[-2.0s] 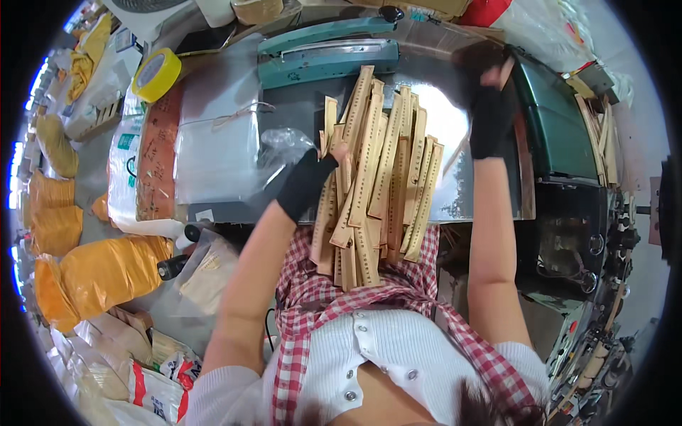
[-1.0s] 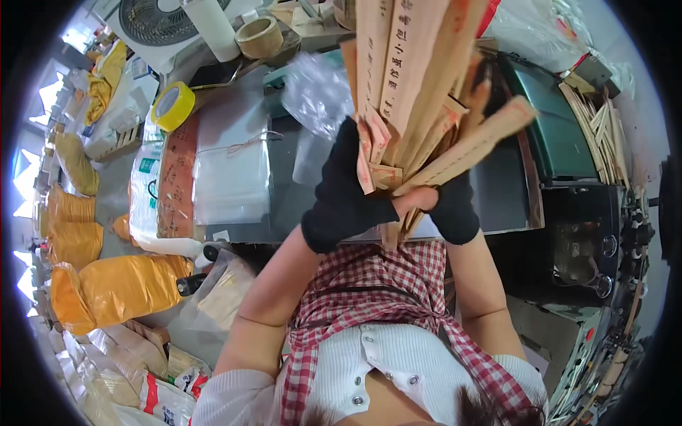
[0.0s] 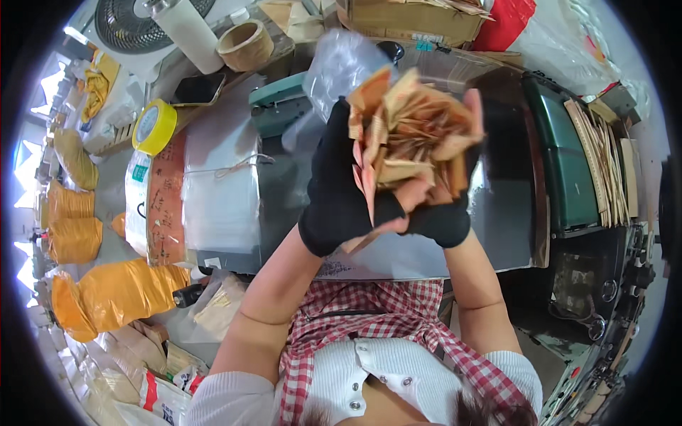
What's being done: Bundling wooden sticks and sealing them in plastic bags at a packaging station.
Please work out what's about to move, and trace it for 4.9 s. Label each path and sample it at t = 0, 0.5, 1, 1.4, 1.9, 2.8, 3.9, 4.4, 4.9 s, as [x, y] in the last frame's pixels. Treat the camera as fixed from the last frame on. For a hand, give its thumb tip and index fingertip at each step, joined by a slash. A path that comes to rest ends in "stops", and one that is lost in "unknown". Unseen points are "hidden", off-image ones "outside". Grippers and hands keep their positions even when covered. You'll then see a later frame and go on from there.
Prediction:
bundle of paper-wrapped wooden sticks: [410, 144] [377, 252] [408, 216] [357, 234] [347, 318] [367, 307] [320, 259] [339, 350] [318, 295]
small clear plastic bag: [339, 75] [303, 238] [310, 138] [314, 141] [298, 250] [328, 200] [322, 279] [337, 343] [312, 285]
left hand: [424, 189]/[384, 99] [383, 294]/[373, 207] [399, 266]/[350, 166] [333, 270]/[352, 169] [318, 285]/[358, 235] [336, 280]/[345, 268] [204, 247]/[187, 205] [271, 334]/[278, 322] [314, 300]/[306, 274]
right hand: [388, 231]/[457, 98] [393, 271]/[382, 199] [374, 280]/[461, 162] [354, 350]/[400, 160] [362, 280]/[320, 246] [372, 224]/[350, 195] [471, 224]/[478, 180] [352, 285]/[314, 268] [282, 217]/[300, 195]

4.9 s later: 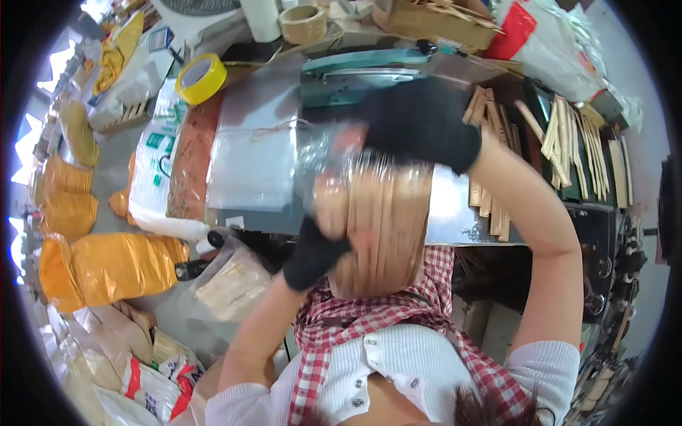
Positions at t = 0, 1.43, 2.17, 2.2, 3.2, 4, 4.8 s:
bundle of paper-wrapped wooden sticks: [378, 224] [359, 167] [256, 310] [254, 313] hidden hidden hidden
small clear plastic bag: [373, 213] [359, 160] [256, 310] [254, 313] hidden hidden hidden
large clear plastic sack of stick packs: [229, 283] [229, 283] [277, 299] [277, 300] [268, 345] [271, 334] [266, 347]
orange and black handheld bag stitcher: [194, 268] [194, 268] [194, 268] [194, 268] [194, 268] [205, 268] [197, 331]
left hand: [365, 238]/[357, 215] [339, 191]/[329, 177] [227, 322]/[224, 318] [225, 326]/[222, 323] [257, 409]/[253, 409] [264, 310]/[263, 305] [267, 312]/[259, 309]
right hand: [367, 138]/[385, 123] [372, 161]/[366, 152] [268, 301]/[251, 295] [264, 306]/[249, 301] [245, 302]/[243, 294] [227, 264]/[227, 259] [235, 313]/[231, 304]

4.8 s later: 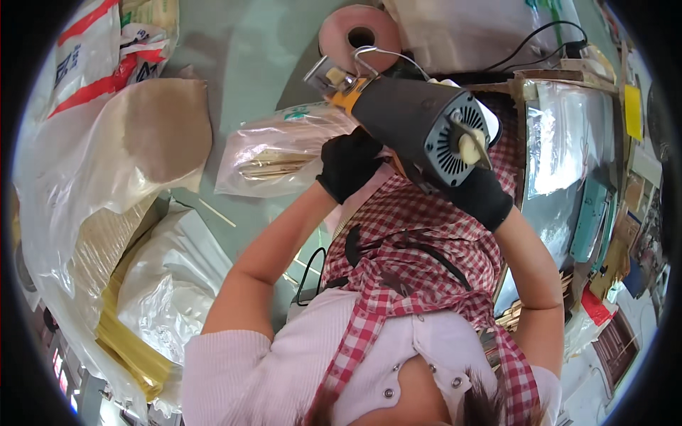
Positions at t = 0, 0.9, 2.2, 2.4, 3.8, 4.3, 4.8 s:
large clear plastic sack of stick packs: [282, 154] [262, 157] [348, 99] [372, 103] [288, 125] [308, 115] [308, 115]
orange and black handheld bag stitcher: [410, 122] [360, 148] [364, 172] [355, 201] [447, 161] [396, 313] [398, 273]
left hand: [378, 159]/[376, 145] [293, 159]/[298, 152] [327, 111]/[337, 97] [334, 97]/[342, 88] [257, 149]/[233, 135] [348, 147]/[354, 156] [252, 179]/[254, 181]
right hand: [429, 161]/[425, 135] [378, 158]/[374, 158] [416, 194]/[409, 170] [410, 201]/[392, 181] [461, 210]/[463, 189] [431, 318]/[412, 283] [434, 299]/[422, 267]

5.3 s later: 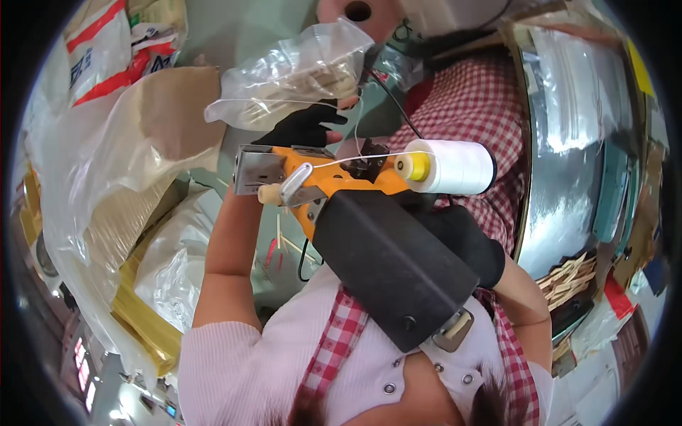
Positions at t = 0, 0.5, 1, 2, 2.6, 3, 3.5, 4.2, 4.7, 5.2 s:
orange and black handheld bag stitcher: [368, 240] [367, 242] [369, 243] [355, 236] [387, 3] [366, 10] [393, 23] stops
loose bunch of paper-wrapped wooden sticks: [567, 279] [567, 279] [567, 279] [567, 279] [567, 279] [567, 279] [560, 289] [562, 240] [555, 225] [559, 235]
single paper-wrapped wooden stick: hidden hidden hidden hidden hidden hidden [589, 285] [584, 246] [598, 212] [593, 244]
left hand: [330, 135]/[339, 115] [345, 97]/[346, 102] [350, 136]/[342, 131] [375, 141]/[374, 142] [311, 164]/[315, 150] [403, 128]/[409, 118] [584, 252]/[591, 258] [551, 231]/[552, 225] [578, 174]/[575, 175] [571, 210]/[585, 184]
right hand: [415, 269]/[396, 222] [418, 253]/[401, 219] [419, 254]/[401, 213] [411, 239]/[391, 207] [378, 3]/[377, 4] [401, 33]/[406, 28] [551, 286]/[557, 300] [539, 242]/[546, 244] [557, 241]/[580, 253] [559, 264]/[568, 266]

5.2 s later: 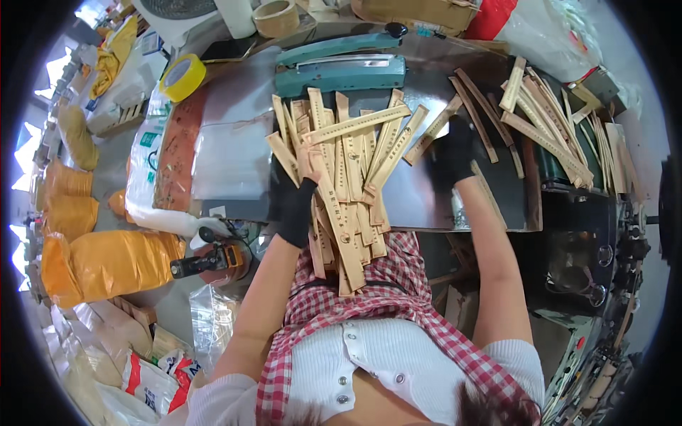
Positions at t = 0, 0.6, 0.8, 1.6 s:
loose bunch of paper-wrapped wooden sticks: [341, 186] [337, 188] [336, 182] [371, 211]
single paper-wrapped wooden stick: [357, 125] [375, 90] [411, 80] hidden
left hand: [316, 171]/[298, 148] [314, 165]/[295, 144] [314, 162]/[297, 141] [363, 152]/[341, 130]
right hand: [436, 138]/[439, 123] [372, 115]/[394, 114] [405, 110]/[427, 103] [364, 156]/[363, 153]

